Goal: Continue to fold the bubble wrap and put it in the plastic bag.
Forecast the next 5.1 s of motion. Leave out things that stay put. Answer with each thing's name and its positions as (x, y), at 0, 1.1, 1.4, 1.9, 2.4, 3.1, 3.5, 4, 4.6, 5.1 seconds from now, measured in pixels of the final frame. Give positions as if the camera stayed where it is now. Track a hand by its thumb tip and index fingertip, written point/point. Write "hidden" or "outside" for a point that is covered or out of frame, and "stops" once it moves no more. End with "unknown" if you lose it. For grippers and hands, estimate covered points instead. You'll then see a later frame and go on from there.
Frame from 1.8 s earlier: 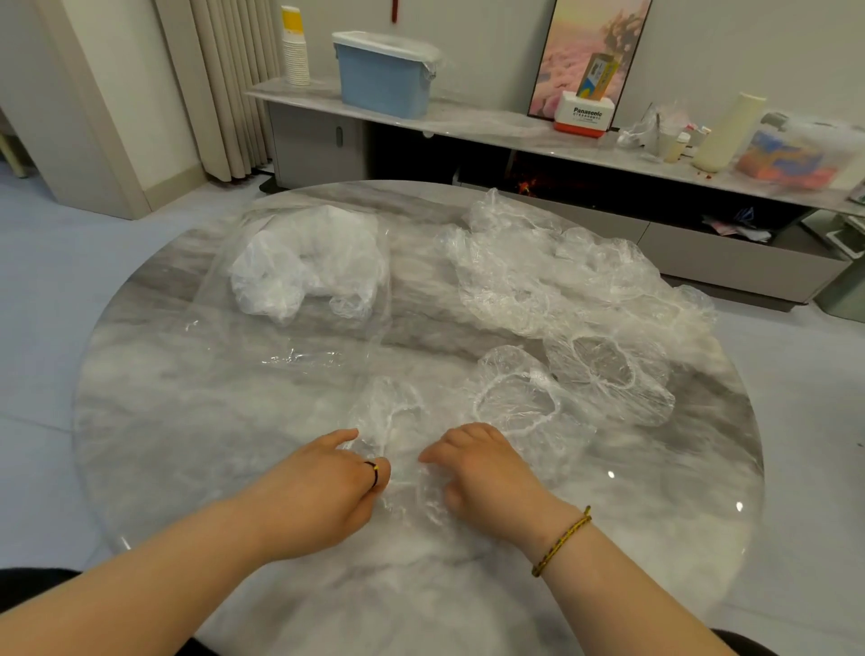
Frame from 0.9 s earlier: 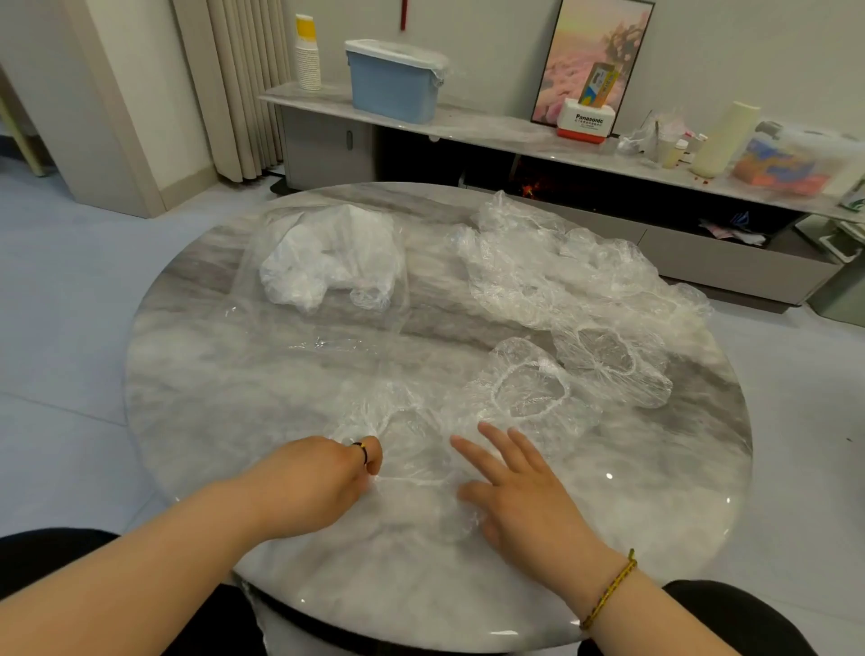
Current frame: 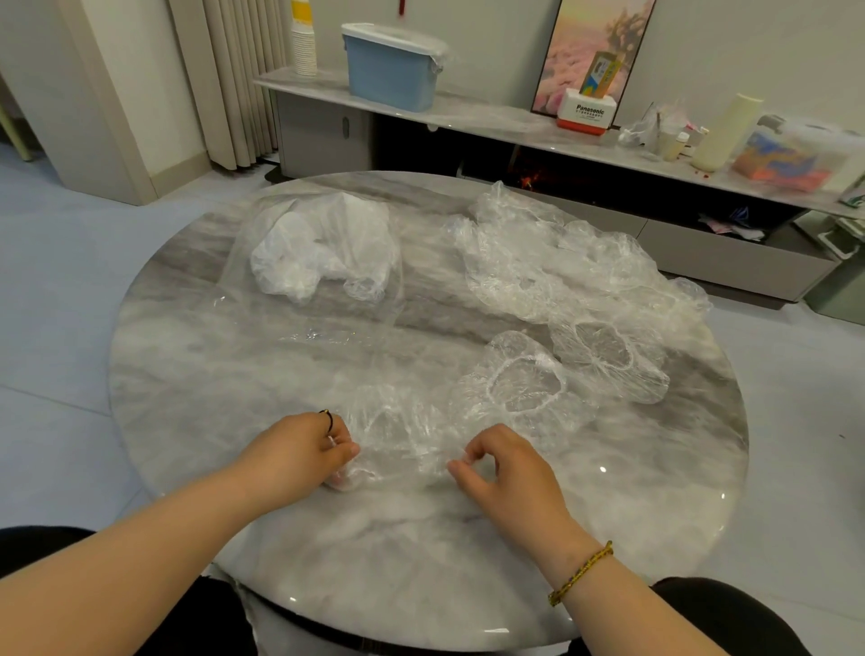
clear elastic-rimmed plastic cover: (396, 440) (405, 439) (415, 439) (415, 429) (415, 411) (405, 440) (423, 441) (412, 437) (410, 434) (431, 443)
clear elastic-rimmed plastic cover: (522, 388) (542, 356) (541, 354) (546, 370) stops
left hand: (357, 439)/(345, 454) (418, 491)/(418, 411) (428, 494)/(422, 405) (400, 476)/(401, 467) (365, 413)/(395, 375) (348, 398)/(335, 384) (412, 426)/(388, 446) (411, 447)/(405, 380) (414, 448)/(406, 381) (418, 428)/(407, 396)
right hand: (444, 455)/(465, 469) (521, 399)/(521, 377) (515, 379)/(514, 353) (435, 484)/(425, 426) (484, 428)/(459, 410) (477, 422)/(481, 419) (454, 424)/(442, 396) (421, 431)/(422, 443) (415, 459)/(410, 402) (477, 423)/(491, 419)

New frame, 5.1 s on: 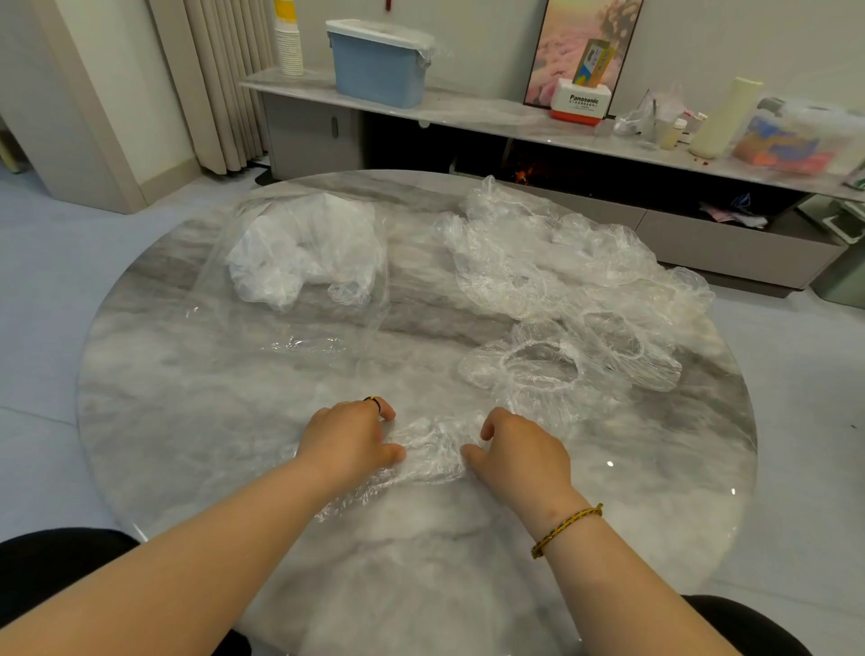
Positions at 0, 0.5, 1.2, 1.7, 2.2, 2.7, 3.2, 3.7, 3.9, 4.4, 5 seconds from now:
clear elastic-rimmed plastic cover: (419, 454) (385, 455) (434, 372) (420, 410) (416, 444) (435, 428) (422, 449) (425, 442) (428, 443) (419, 432) (394, 407)
left hand: (404, 439)/(393, 405) (404, 423)/(383, 422) (415, 380)/(408, 364) (406, 438)/(387, 435) (400, 457)/(377, 466) (427, 441)/(427, 413) (424, 462)/(412, 420) (418, 460)/(427, 382) (423, 463)/(428, 395) (404, 484)/(405, 485) (320, 327)/(328, 333)
right hand: (467, 432)/(483, 426) (447, 418)/(453, 446) (432, 406)/(431, 407) (420, 451)/(434, 473) (420, 454)/(441, 502) (438, 441)/(445, 475) (422, 449)/(426, 409) (435, 454)/(426, 386) (426, 434)/(430, 416) (428, 449)/(420, 433) (404, 382)/(392, 380)

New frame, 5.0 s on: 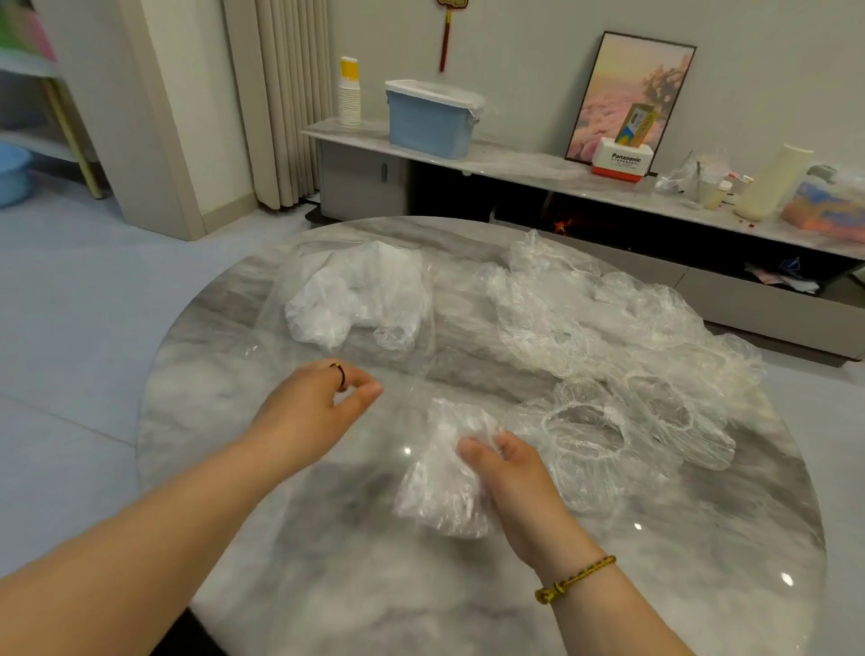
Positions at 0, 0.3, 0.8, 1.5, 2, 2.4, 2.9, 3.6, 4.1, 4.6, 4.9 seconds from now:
clear elastic-rimmed plastic cover: (443, 469) (379, 400) (322, 309) (360, 253) (359, 269) hidden hidden hidden hidden hidden hidden
clear elastic-rimmed plastic cover: (584, 440) (584, 440) (584, 440) (584, 440) (584, 440) (584, 440) (584, 440) (560, 431) (446, 448) (440, 455) (435, 466)
clear plastic bag of folded wrap: (355, 303) (355, 303) (351, 293) (336, 288) (345, 298) (337, 292) (290, 290) stops
left hand: (376, 381)/(382, 387) (280, 340)/(271, 316) (273, 337)/(272, 280) (299, 336)/(315, 279) (290, 346)/(286, 275) (271, 345)/(256, 279) (294, 347)/(285, 320) (425, 557)/(448, 528) (409, 516)/(402, 530) (402, 501)/(388, 499) (392, 479)/(387, 490)
right hand: (454, 443)/(443, 441) (391, 381)/(381, 367) (335, 314)/(329, 305) (367, 248)/(386, 245) (365, 250)/(381, 263) (337, 287)/(365, 266) (461, 465)/(457, 420) (541, 470)/(523, 469) (457, 532)/(439, 485) (507, 490)/(497, 500) (502, 466)/(507, 489)

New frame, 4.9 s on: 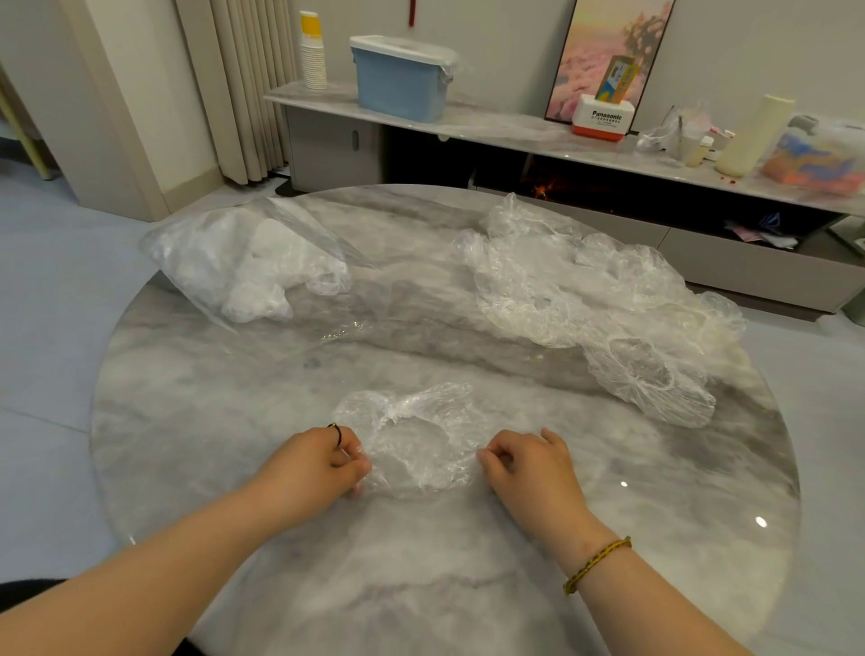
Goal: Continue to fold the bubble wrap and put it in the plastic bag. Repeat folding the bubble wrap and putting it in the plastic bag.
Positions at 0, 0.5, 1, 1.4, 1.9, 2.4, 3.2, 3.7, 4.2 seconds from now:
clear elastic-rimmed plastic cover: (412, 440) (426, 448) (422, 442) (429, 441) (440, 468) (434, 495) (429, 479) (426, 472) (425, 469)
left hand: (366, 455)/(361, 467) (384, 436)/(384, 407) (436, 480)/(401, 441) (440, 507)/(420, 428) (415, 522)/(433, 500) (401, 440)/(399, 426) (387, 404)/(384, 390) (405, 555)/(432, 459) (380, 441)/(379, 460)
right hand: (479, 435)/(485, 458) (483, 438)/(482, 429) (427, 467)/(437, 490) (475, 512)/(446, 489) (475, 438)/(491, 443) (470, 435)/(476, 451) (490, 441)/(485, 419) (451, 510)/(428, 467) (494, 452)/(500, 470)

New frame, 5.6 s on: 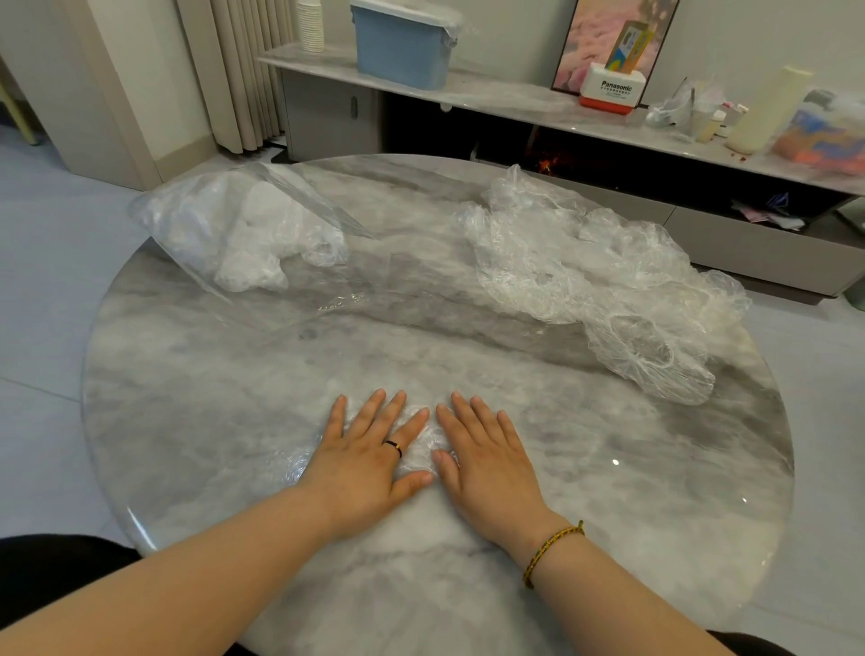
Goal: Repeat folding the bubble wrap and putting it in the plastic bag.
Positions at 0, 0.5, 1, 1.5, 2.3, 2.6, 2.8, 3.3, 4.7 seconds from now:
clear elastic-rimmed plastic cover: (422, 449) (424, 449) (444, 448) (430, 417) (446, 410) (438, 415) (441, 414) (453, 425) (440, 418)
left hand: (421, 482)/(423, 392) (425, 483)/(428, 389) (428, 405)/(434, 361) (419, 403)/(413, 401) (422, 435)/(435, 442) (419, 449)/(404, 461) (415, 401)/(407, 432) (455, 438)/(447, 376) (309, 305)/(301, 280)
right hand: (444, 454)/(434, 384) (438, 461)/(432, 391) (512, 416)/(504, 416) (510, 384)/(523, 407) (445, 431)/(435, 414) (442, 435)/(462, 456) (458, 405)/(482, 438) (464, 418)/(482, 378) (450, 448)/(428, 395)

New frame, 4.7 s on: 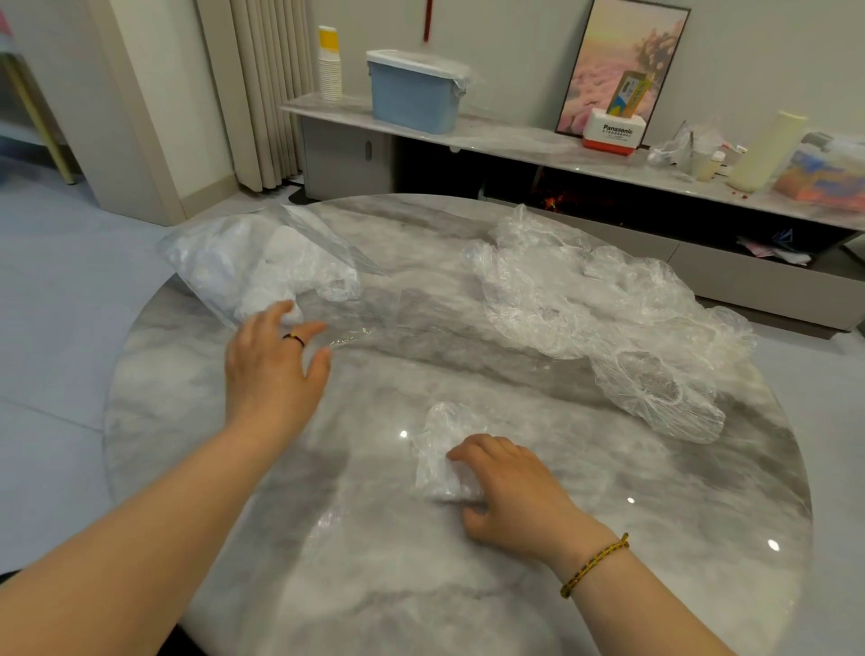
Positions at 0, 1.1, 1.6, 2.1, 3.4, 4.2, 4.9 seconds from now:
clear elastic-rimmed plastic cover: (449, 453) (407, 452) (389, 359) (378, 304) (386, 306) (385, 333) (387, 279)
clear plastic bag of folded wrap: (266, 269) (277, 338) (283, 334) (272, 315) (308, 308) (300, 289) (298, 301)
left hand: (323, 341)/(317, 317) (291, 451)/(306, 374) (256, 428)/(276, 387) (218, 401)/(258, 322) (263, 400)/(266, 321) (279, 381)/(294, 314) (282, 400)/(311, 349)
right hand: (458, 484)/(436, 430) (423, 436)/(408, 432) unknown

